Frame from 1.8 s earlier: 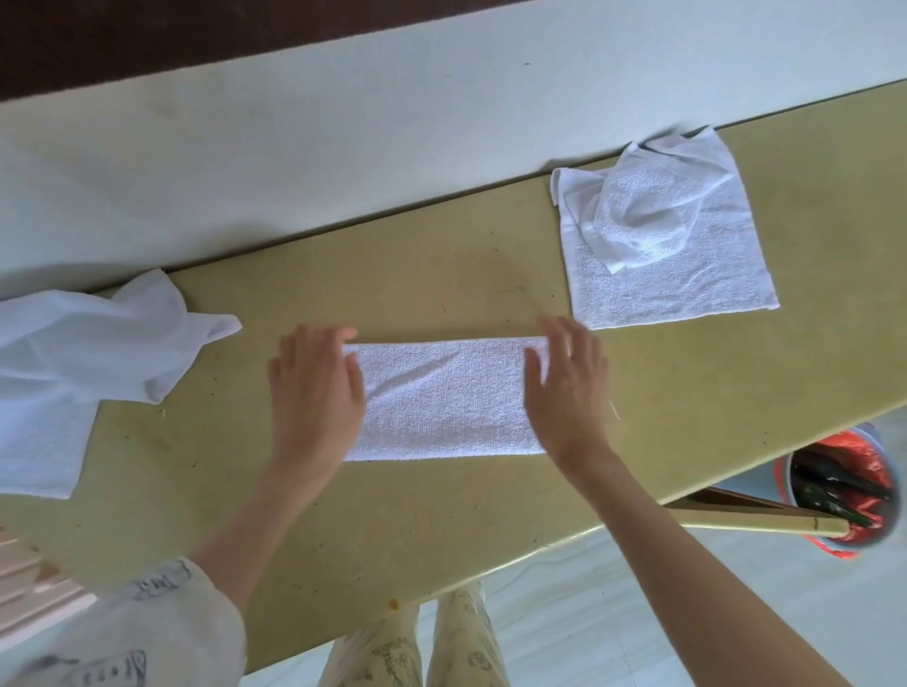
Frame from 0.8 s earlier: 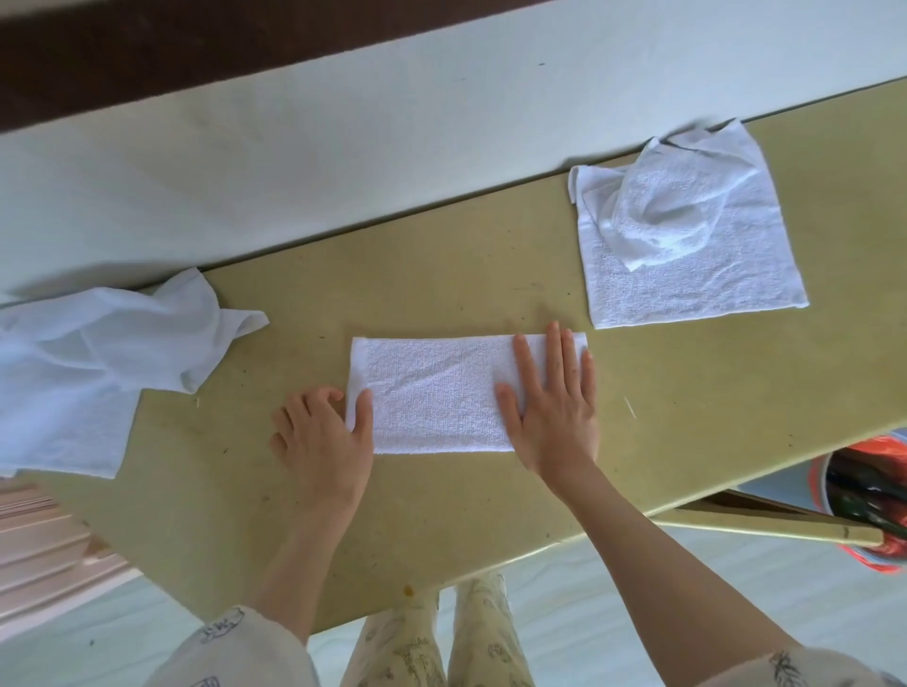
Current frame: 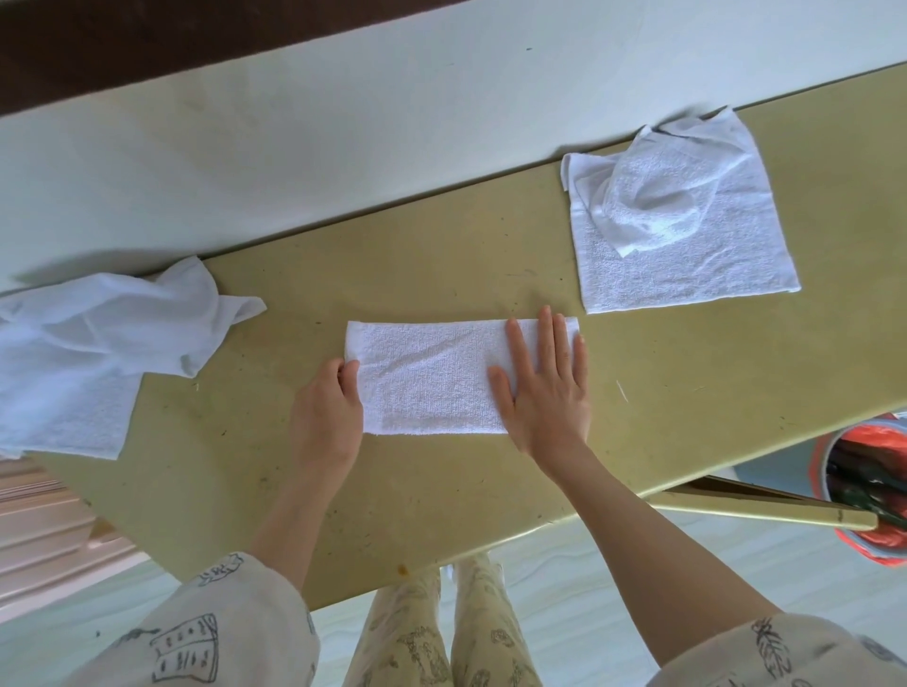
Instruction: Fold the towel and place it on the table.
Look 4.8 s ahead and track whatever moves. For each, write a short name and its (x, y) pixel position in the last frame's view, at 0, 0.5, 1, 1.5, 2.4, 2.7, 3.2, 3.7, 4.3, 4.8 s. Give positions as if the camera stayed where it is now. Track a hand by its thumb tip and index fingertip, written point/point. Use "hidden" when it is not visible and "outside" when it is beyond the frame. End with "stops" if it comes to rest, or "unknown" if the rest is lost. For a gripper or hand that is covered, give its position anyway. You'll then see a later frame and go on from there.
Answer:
white terry towel: (462, 377) (462, 370) (505, 370) (517, 370) (521, 371) (517, 370) (519, 370) (520, 371) (514, 368) (513, 368)
left hand: (346, 359)/(352, 384) (354, 331)/(357, 368) (546, 346)/(533, 352) (551, 357)/(554, 360) (489, 371)/(498, 334) (491, 389)/(493, 349) (494, 395)/(495, 349) (511, 420)/(505, 345) (459, 410)/(482, 360) (475, 411)/(476, 349)
right hand: (498, 364)/(518, 318) (530, 371)/(521, 348) (584, 374)/(561, 373) (581, 370)/(577, 396) (574, 342)/(581, 365) (573, 336)/(568, 344) (578, 336)/(575, 342) (567, 392)/(570, 394) (562, 392)/(568, 395) (569, 384)/(578, 374)

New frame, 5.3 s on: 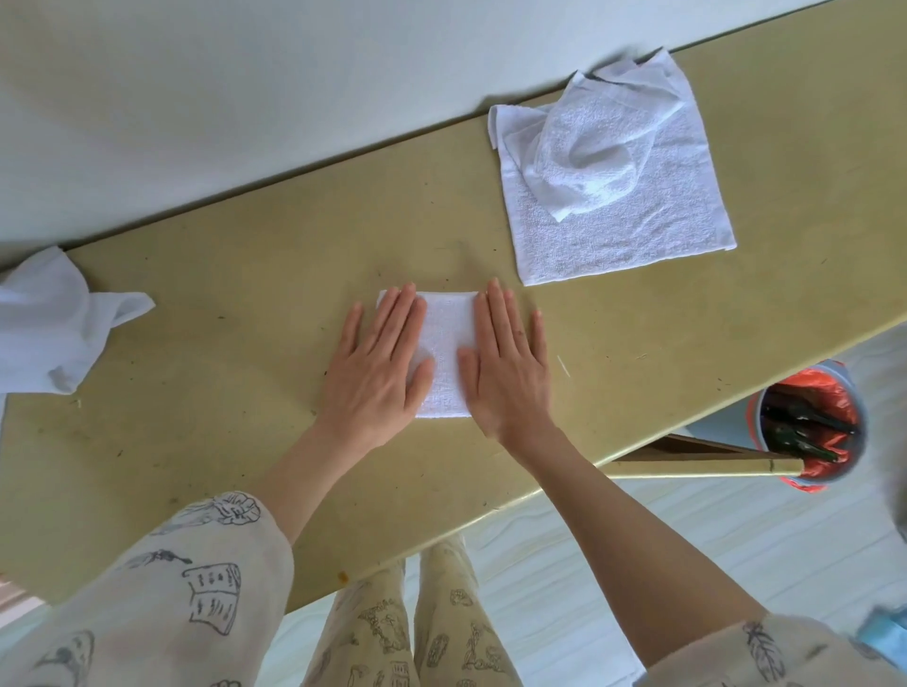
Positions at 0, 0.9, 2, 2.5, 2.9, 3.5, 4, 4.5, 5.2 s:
white terry towel: (444, 354) (425, 464) hidden hidden hidden hidden hidden hidden hidden
left hand: (425, 355)/(412, 303) (402, 469)/(388, 417) outside unknown
right hand: (469, 346)/(485, 301) (457, 416)/(479, 439) unknown

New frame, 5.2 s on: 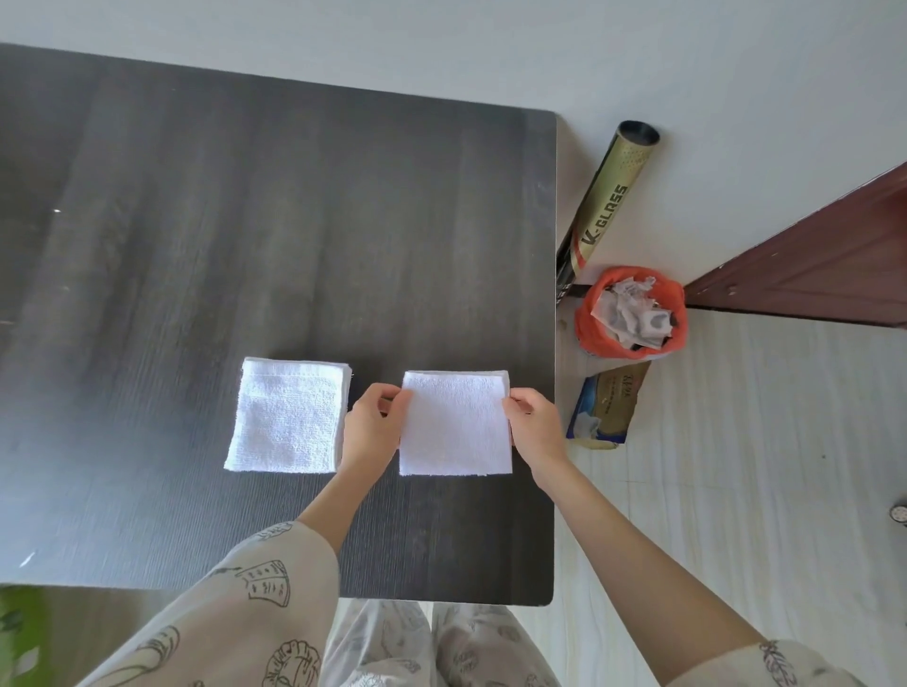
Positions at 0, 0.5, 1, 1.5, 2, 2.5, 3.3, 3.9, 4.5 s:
white terry towel: (455, 424) (452, 419) (457, 427) (509, 509) hidden hidden hidden hidden hidden
left hand: (405, 389)/(403, 393) (429, 422)/(421, 383) (437, 414)/(425, 376) (751, 637)/(777, 580) outside outside outside outside outside
right hand: (506, 398)/(500, 398) (473, 413)/(483, 379) (480, 412)/(488, 372) outside/(864, 678) outside outside outside outside outside

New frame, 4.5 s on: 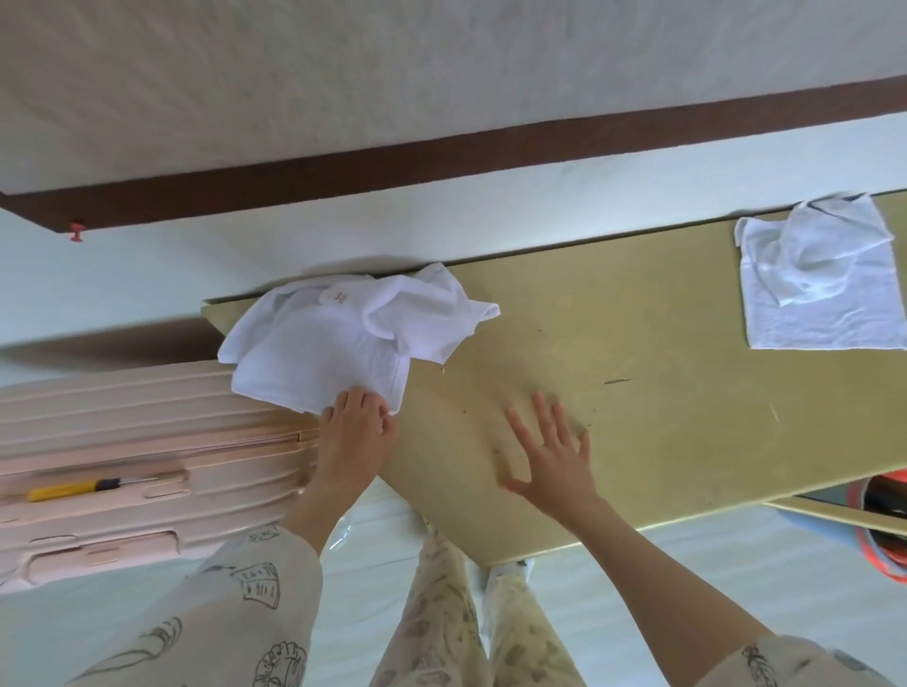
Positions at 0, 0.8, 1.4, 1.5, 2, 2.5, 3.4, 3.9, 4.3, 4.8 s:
white terry towel: (323, 357) (526, 307) (752, 325) (788, 297) (708, 414) (671, 438) (645, 425) (654, 425) (635, 424) (634, 424)
left hand: (379, 429)/(377, 427) (572, 179)/(627, 206) (695, 200)/(705, 195) (739, 176)/(747, 168) (624, 450)/(619, 442) (593, 400)/(583, 395) (567, 375)/(564, 376) (571, 368)/(561, 355) (613, 419)/(605, 384) (573, 416)/(549, 382)
right hand: (499, 475)/(512, 402) (586, 304)/(584, 329) outside outside (818, 456)/(805, 450) (765, 417)/(753, 418) (719, 381)/(718, 387) (733, 376)/(736, 366) (652, 411)/(656, 379) (656, 414)/(666, 375)

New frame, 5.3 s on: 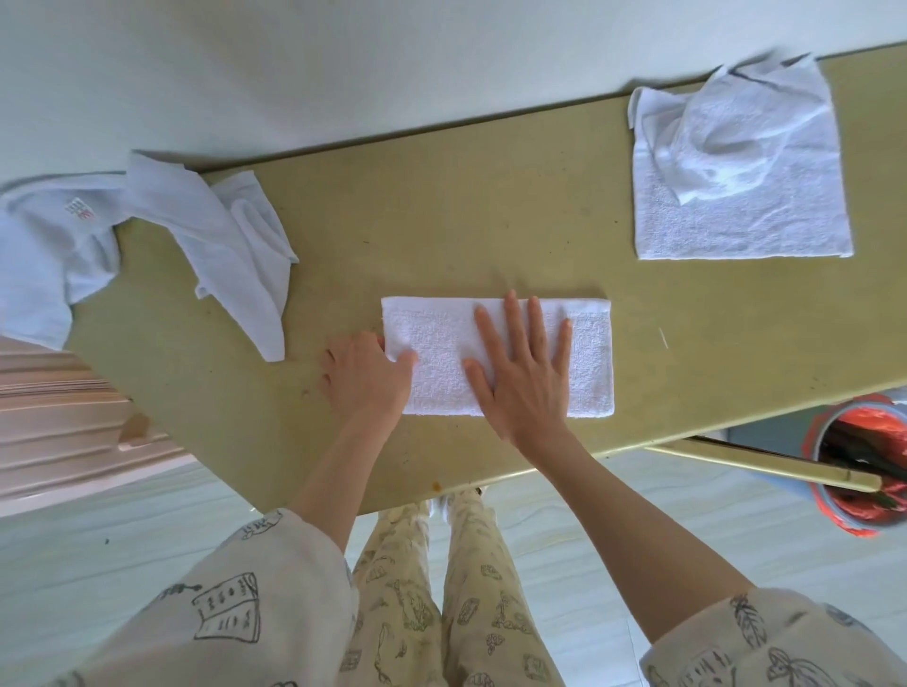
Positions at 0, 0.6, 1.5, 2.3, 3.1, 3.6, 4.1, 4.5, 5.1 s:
white terry towel: (493, 356) (496, 355) (493, 351) (540, 348) (548, 351) (543, 353) (544, 355) (541, 354) (535, 356)
left hand: (409, 345)/(383, 350) (410, 345)/(394, 345) (398, 305)/(398, 317) (586, 343)/(578, 332) (530, 406)/(543, 381) (504, 413)/(543, 397) (476, 420)/(533, 391) (509, 403)/(529, 357) (525, 365)/(509, 307)
right hand: (470, 356)/(485, 310) (471, 355)/(486, 308) (539, 335)/(546, 299) (615, 356)/(594, 345) (607, 380)/(604, 376) (602, 391)/(596, 387) (602, 397)/(599, 389) (563, 344)/(572, 307) (555, 343)/(580, 301)

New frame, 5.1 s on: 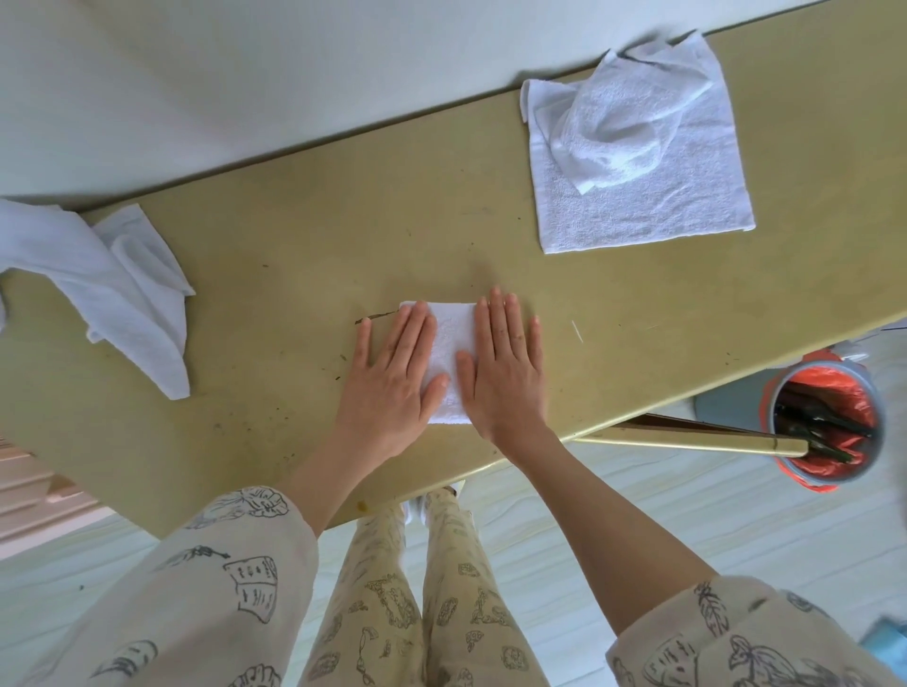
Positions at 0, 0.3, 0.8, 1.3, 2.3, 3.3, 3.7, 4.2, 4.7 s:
white terry towel: (451, 363) (459, 363) (450, 384) (430, 408) hidden hidden hidden outside outside
left hand: (439, 373)/(420, 317) (445, 372)/(424, 313) (430, 401)/(409, 352) (334, 404)/(325, 357) unknown
right hand: (467, 349)/(491, 302) (523, 328)/(537, 298) (454, 352)/(470, 364) (433, 386)/(434, 377) unknown

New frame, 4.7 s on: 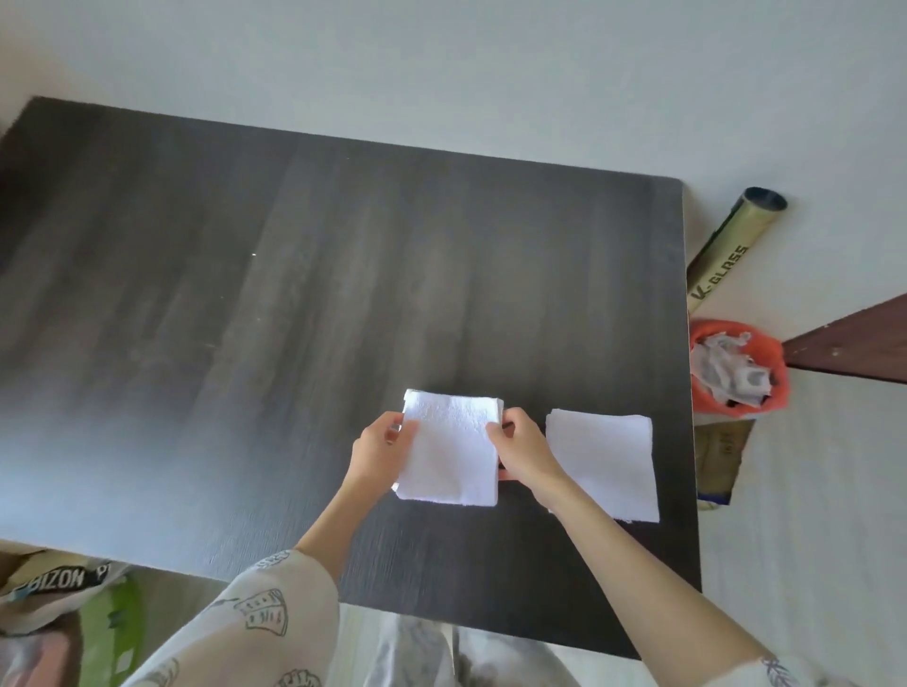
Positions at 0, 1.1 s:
left hand: (413, 419)/(415, 422) (419, 438)/(411, 398)
right hand: (492, 424)/(491, 426) (475, 434)/(489, 394)

